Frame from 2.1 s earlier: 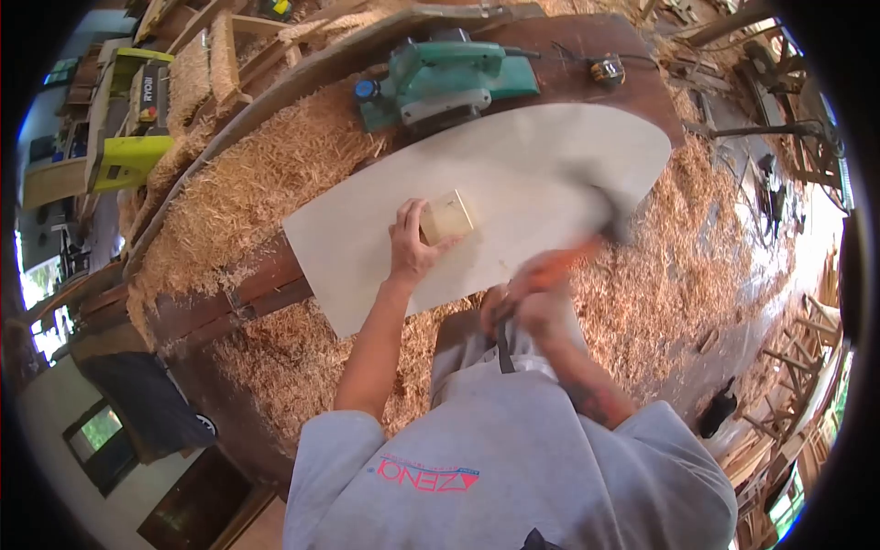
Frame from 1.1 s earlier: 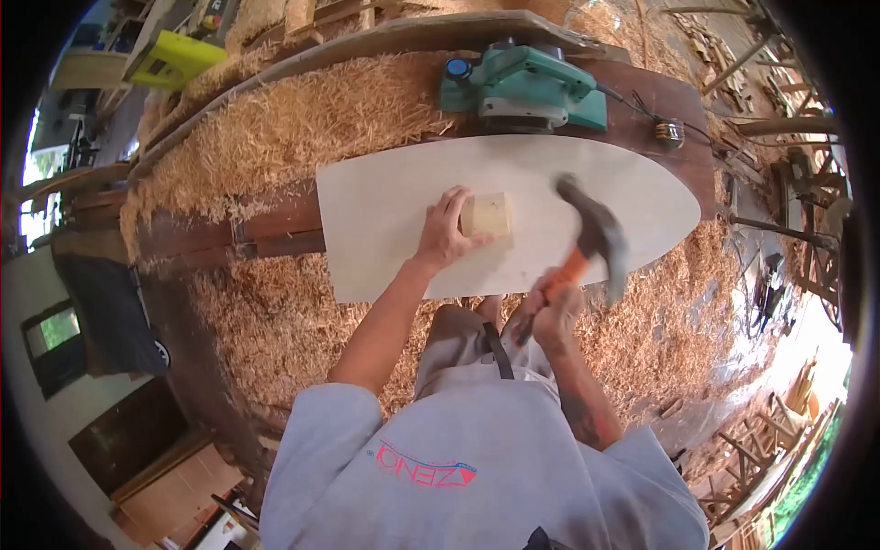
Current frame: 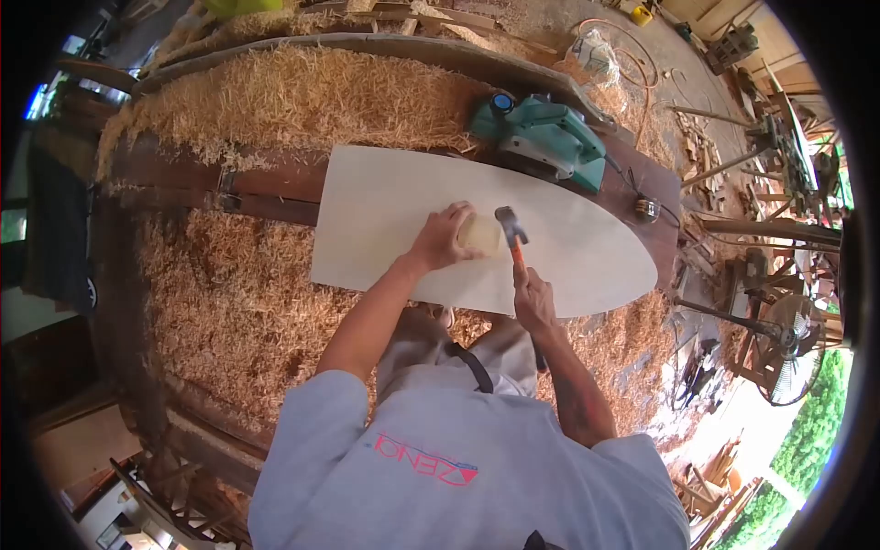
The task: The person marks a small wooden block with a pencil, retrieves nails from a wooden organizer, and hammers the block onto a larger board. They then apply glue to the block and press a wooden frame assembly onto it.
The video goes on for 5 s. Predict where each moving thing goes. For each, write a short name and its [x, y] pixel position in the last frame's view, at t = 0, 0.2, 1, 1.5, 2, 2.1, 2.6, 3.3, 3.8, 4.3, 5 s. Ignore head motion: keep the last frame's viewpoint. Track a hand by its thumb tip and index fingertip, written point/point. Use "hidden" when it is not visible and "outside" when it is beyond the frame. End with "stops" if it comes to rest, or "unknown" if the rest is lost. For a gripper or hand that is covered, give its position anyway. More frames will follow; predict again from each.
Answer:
claw hammer with orange and black handle: [517, 256] [538, 266] [560, 300] [565, 306] [554, 299] [552, 298] [516, 285] [516, 288] [548, 297] [542, 329] [498, 282]
left hand: [480, 253]/[473, 209] [480, 253]/[472, 208] [481, 229]/[467, 214] [496, 233]/[493, 228] [497, 238]/[495, 237] [495, 244]/[495, 241] [490, 245]/[496, 237] [459, 218]/[465, 203] [456, 227]/[461, 212] stops
right hand: [520, 264]/[517, 275] [528, 275]/[518, 274] [564, 302]/[545, 323] [573, 306]/[548, 324] [558, 307]/[533, 324] [556, 309]/[528, 322] [521, 298]/[499, 313] [521, 310]/[507, 320] [544, 310]/[517, 322] [528, 321]/[500, 324] [499, 299]/[488, 315]

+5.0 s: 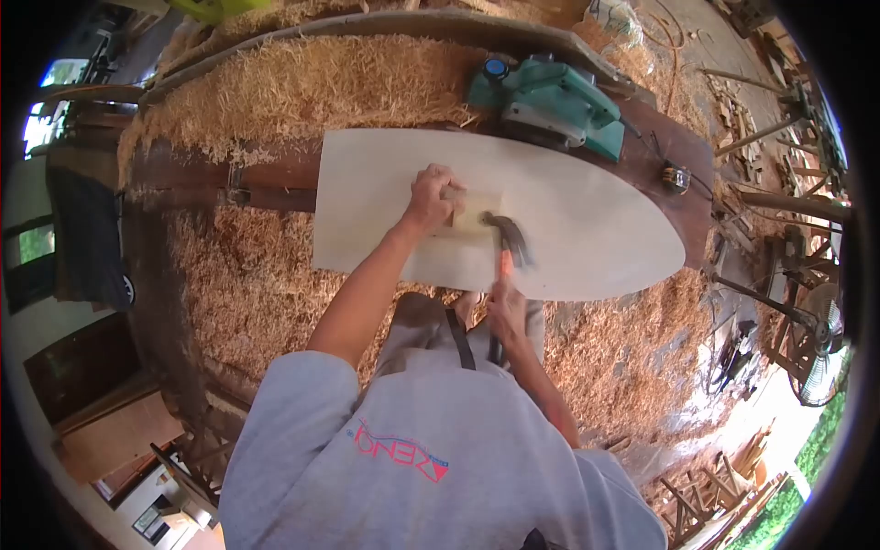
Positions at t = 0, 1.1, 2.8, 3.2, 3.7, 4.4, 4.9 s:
claw hammer with orange and black handle: [506, 263] [548, 247] hidden hidden hidden hidden hidden
left hand: [460, 202]/[460, 188] [464, 198]/[463, 184] [564, 421]/[562, 418] [581, 427]/[580, 425] [576, 458]/[576, 455] [625, 467]/[626, 464] [572, 529]/[574, 527]
right hand: [505, 281]/[497, 297] [547, 263]/[537, 288] [673, 224]/[681, 203] [592, 345]/[587, 331] [567, 390]/[562, 379] [546, 539]/[541, 535] outside

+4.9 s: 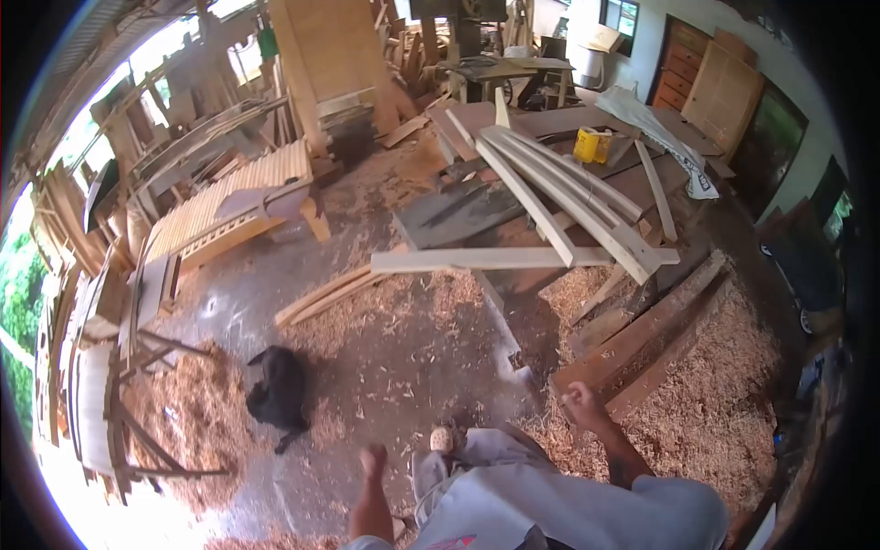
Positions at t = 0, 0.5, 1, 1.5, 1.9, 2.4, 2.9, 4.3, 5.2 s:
wooden frame assembly: [557, 186] [557, 186] [554, 189] [547, 179] [551, 167] [543, 176] [538, 196] [529, 200] [660, 224]
left hand: [383, 445]/[382, 450] [455, 201]/[457, 206] [523, 183]/[520, 193] [514, 181]/[517, 191] [495, 173]/[517, 187] [495, 174]/[529, 184] [498, 199]/[500, 212] [502, 205]/[500, 207] [607, 233]/[616, 229]
right hand: [565, 395]/[571, 385] [639, 274]/[663, 239] [619, 270]/[634, 234] [630, 255]/[636, 219] [636, 228]/[637, 192] [620, 264]/[635, 228] [592, 295]/[613, 262] [596, 219]/[600, 217] [704, 333]/[722, 327]

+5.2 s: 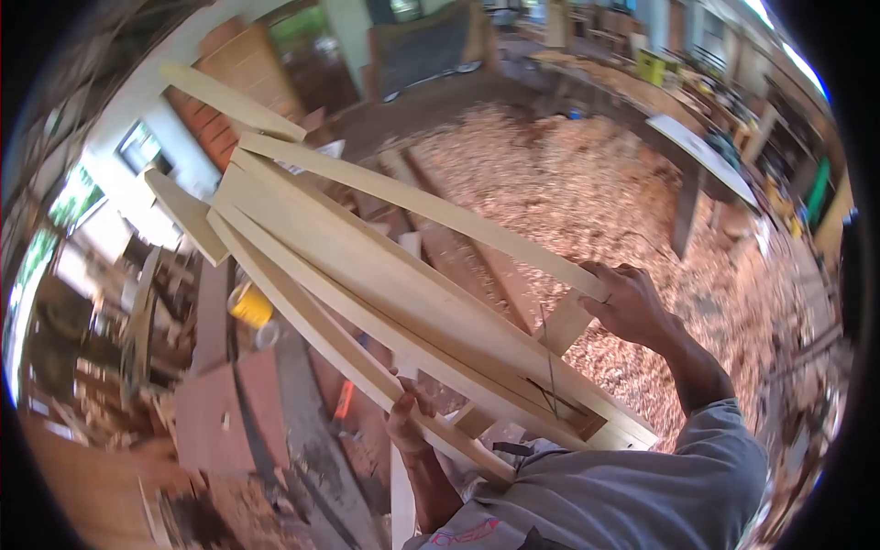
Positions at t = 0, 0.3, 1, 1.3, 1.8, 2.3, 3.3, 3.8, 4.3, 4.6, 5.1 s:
wooden frame assembly: [406, 302] [614, 236] [717, 158] [722, 131] [715, 98] [714, 116] [702, 137] [704, 134] [702, 134] [706, 158] [688, 193]
left hand: [410, 395]/[396, 367] [576, 313]/[566, 290] [691, 180]/[690, 173] [697, 147]/[700, 143] [701, 118]/[703, 121] [712, 134]/[719, 141] [707, 146]/[715, 160] [693, 144]/[699, 150] [638, 104]/[641, 120] [635, 118]/[634, 126] [632, 119]/[632, 125]
right hand: [586, 300]/[584, 266] [720, 289]/[725, 264] [772, 223]/[775, 209] [769, 178]/[772, 177] [760, 131]/[760, 128] [749, 123]/[746, 110] [735, 138]/[731, 129] [734, 134]/[731, 126] [729, 144]/[727, 140] [726, 152]/[726, 149] [739, 149]/[744, 155]

